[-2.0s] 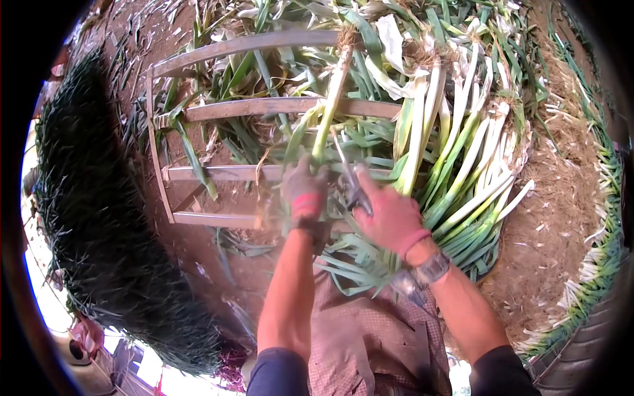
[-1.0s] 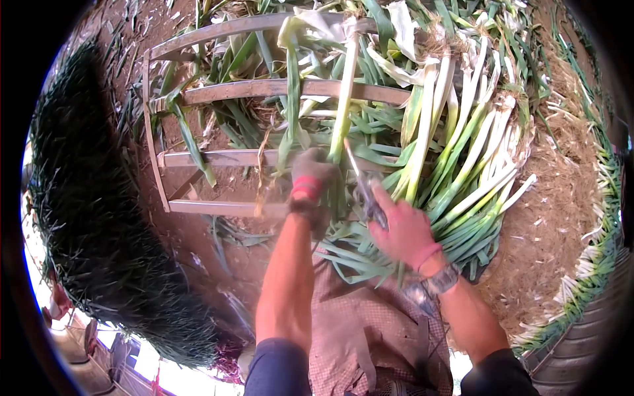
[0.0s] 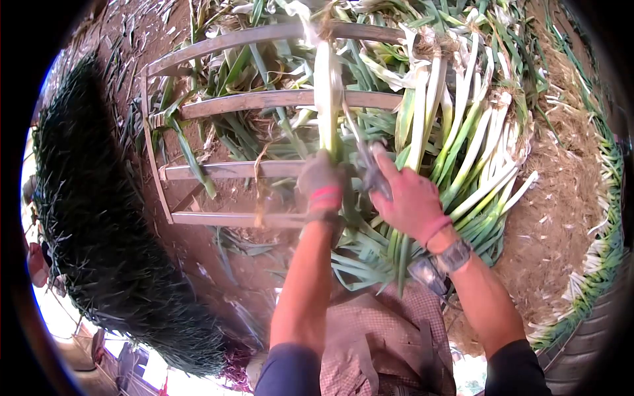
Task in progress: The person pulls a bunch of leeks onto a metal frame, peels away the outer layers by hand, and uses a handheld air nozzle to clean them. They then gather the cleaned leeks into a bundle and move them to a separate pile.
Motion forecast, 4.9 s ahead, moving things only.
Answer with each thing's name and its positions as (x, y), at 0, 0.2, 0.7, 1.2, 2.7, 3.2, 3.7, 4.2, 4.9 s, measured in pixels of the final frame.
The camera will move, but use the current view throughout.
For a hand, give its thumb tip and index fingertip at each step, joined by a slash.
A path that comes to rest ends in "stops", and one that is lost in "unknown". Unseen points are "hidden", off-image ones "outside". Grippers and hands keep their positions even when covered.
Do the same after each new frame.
handheld air nozzle: (369, 168) (369, 173) (482, 225) (499, 266) hidden hidden hidden hidden hidden
bunch of leeks: (329, 141) (331, 139) (395, 166) (413, 147) (399, 172) (418, 189) (459, 382) hidden hidden
left hand: (343, 158)/(327, 157) (342, 159)/(328, 160) (406, 185)/(401, 170) (423, 159)/(409, 151) (404, 188)/(395, 176) (412, 236)/(402, 221) (402, 373)/(396, 358) unknown
right hand: (377, 197)/(379, 151) (380, 199)/(381, 154) (475, 244)/(493, 209) (502, 269)/(511, 255) (435, 133)/(428, 134) (446, 169)/(423, 147) unknown

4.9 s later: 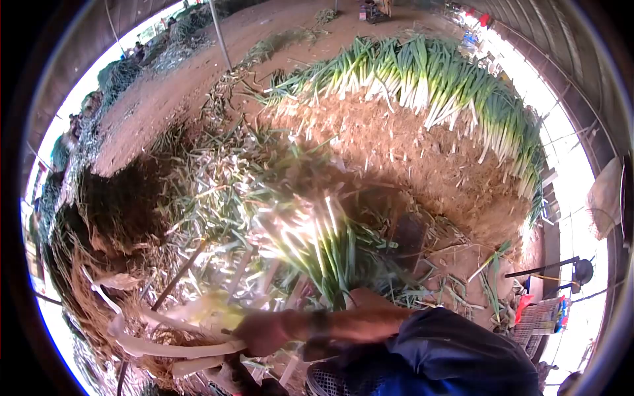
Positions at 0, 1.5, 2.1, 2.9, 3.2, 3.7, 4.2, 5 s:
bunch of leeks: (218, 342) (233, 317) (237, 244) (247, 231) (251, 235) (265, 241) (266, 268) (245, 271)
left hand: (222, 348)/(207, 338) (238, 317)/(217, 303) (233, 233)/(224, 217) (303, 345)/(302, 343) (286, 333)/(288, 330) (272, 307)/(275, 304) (320, 300)/(315, 291) (275, 293)/(241, 284)
right hand: (251, 346)/(248, 345) (260, 342)/(243, 328) (234, 272)/(227, 247) (254, 177)/(251, 178) (260, 181)/(255, 182) (263, 192)/(259, 198) (253, 218)/(245, 215) (243, 239)/(235, 233)

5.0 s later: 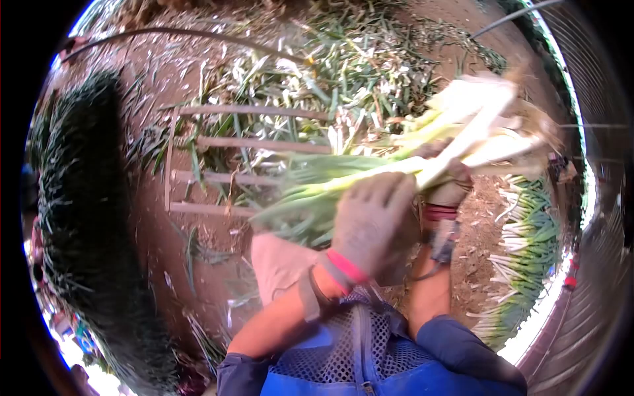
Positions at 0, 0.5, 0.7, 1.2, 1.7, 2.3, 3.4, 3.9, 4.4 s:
bunch of leeks: (411, 168) (341, 181) (324, 187) (267, 193) (202, 248) (218, 236) (209, 265) (216, 264) (227, 268)
left hand: (406, 223)/(410, 177) (330, 205)/(332, 161) (330, 222)/(320, 164) (284, 231)/(274, 192) (228, 331)/(211, 254) (238, 279)/(226, 231) (222, 295)/(216, 264) (223, 295)/(229, 269) (234, 297)/(245, 273)
right hand: (452, 158)/(444, 140) (362, 159)/(351, 156) (337, 162)/(326, 158) (382, 150)/(364, 151) (353, 101)/(322, 91) (281, 165)/(286, 153) (265, 127)/(271, 121) (237, 191)/(243, 176) (254, 194)/(255, 180)

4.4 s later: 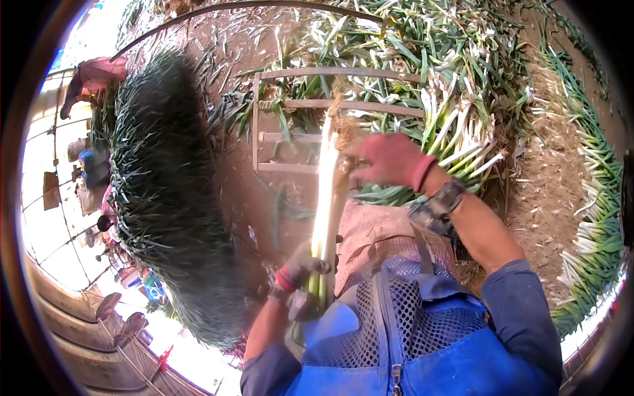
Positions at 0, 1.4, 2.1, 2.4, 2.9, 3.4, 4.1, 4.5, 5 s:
bunch of leeks: (323, 238) (309, 203) (362, 173) (364, 168) (374, 176) (424, 171) (390, 178) (378, 172) (381, 176)
left hand: (326, 265)/(338, 240) (341, 219)/(351, 208) (349, 201)/(346, 185) (374, 206)/(382, 194) (372, 186)/(383, 187) (388, 170)/(393, 179) (340, 128)/(343, 132) (325, 127)/(333, 134) (335, 128)/(335, 140)
right hand: (356, 167)/(356, 152) (387, 232)/(383, 206) (393, 224)/(387, 220) (400, 219)/(386, 215) (417, 237)/(406, 233) (452, 237)/(440, 228) (435, 256)/(420, 231) (433, 256)/(420, 236) (428, 257)/(417, 234)

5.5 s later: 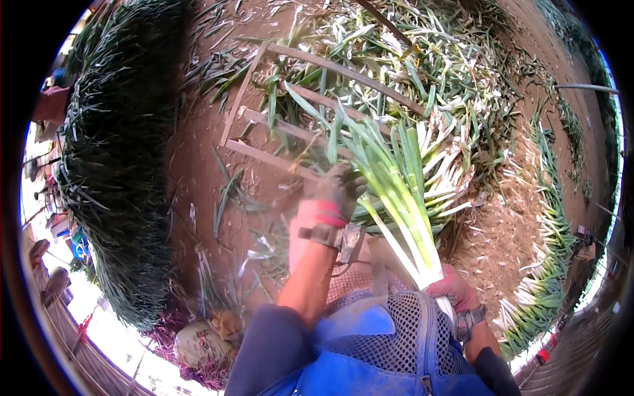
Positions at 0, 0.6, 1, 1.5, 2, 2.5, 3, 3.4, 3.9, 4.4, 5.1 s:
bunch of leeks: (398, 208) (399, 210) (381, 212) (391, 211) (385, 212) (386, 209) (395, 210) (410, 217) (520, 214) (579, 268) (567, 223)
left hand: (344, 161)/(348, 161) (328, 178)/(333, 179) (308, 182)/(309, 186) (226, 215)/(235, 217) (341, 171)/(343, 164) (356, 180)/(364, 182) (360, 195)/(364, 204) (392, 215)/(400, 232) (572, 254)/(569, 246) (505, 227)/(494, 220) (382, 201)/(384, 203)
right hand: (428, 290)/(414, 266) (422, 278)/(410, 267) (418, 291)/(403, 272) (426, 296)/(415, 271) (420, 295)/(421, 269) (423, 289)/(427, 265) (430, 288)/(425, 266) (446, 286)/(434, 273) (523, 297)/(525, 279) (571, 279)/(567, 281) (429, 252)/(429, 251)

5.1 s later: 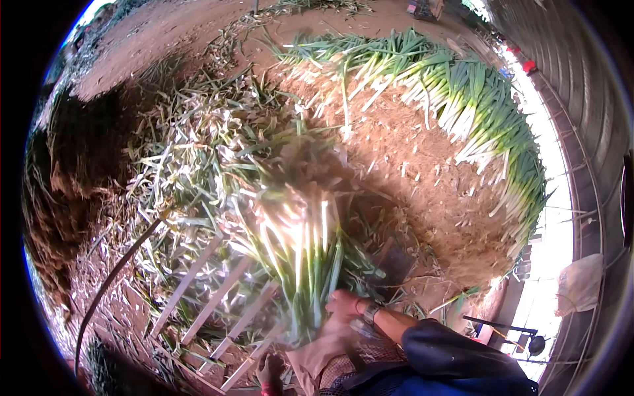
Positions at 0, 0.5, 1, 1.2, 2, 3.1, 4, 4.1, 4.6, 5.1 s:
bunch of leeks: (305, 259) (305, 259) (305, 259) (300, 266) (257, 339) (254, 353) (246, 328) (245, 328) (260, 305) (259, 303)
left hand: (265, 355)/(269, 350) (269, 358)/(272, 359) (276, 298)/(272, 296) (284, 269)/(270, 266) (253, 322)/(252, 320) (247, 336)/(247, 334) (237, 313)/(234, 312) (239, 314)/(236, 313) (252, 298)/(247, 297) (242, 300)/(243, 299)
right hand: (335, 312)/(337, 308) (327, 295)/(331, 295) (302, 257)/(307, 258) (290, 251)/(294, 252) (273, 251)/(277, 245) (256, 274)/(261, 269) (303, 235)/(321, 223) (303, 238)/(314, 228) (257, 295)/(253, 289) (256, 300)/(256, 296)

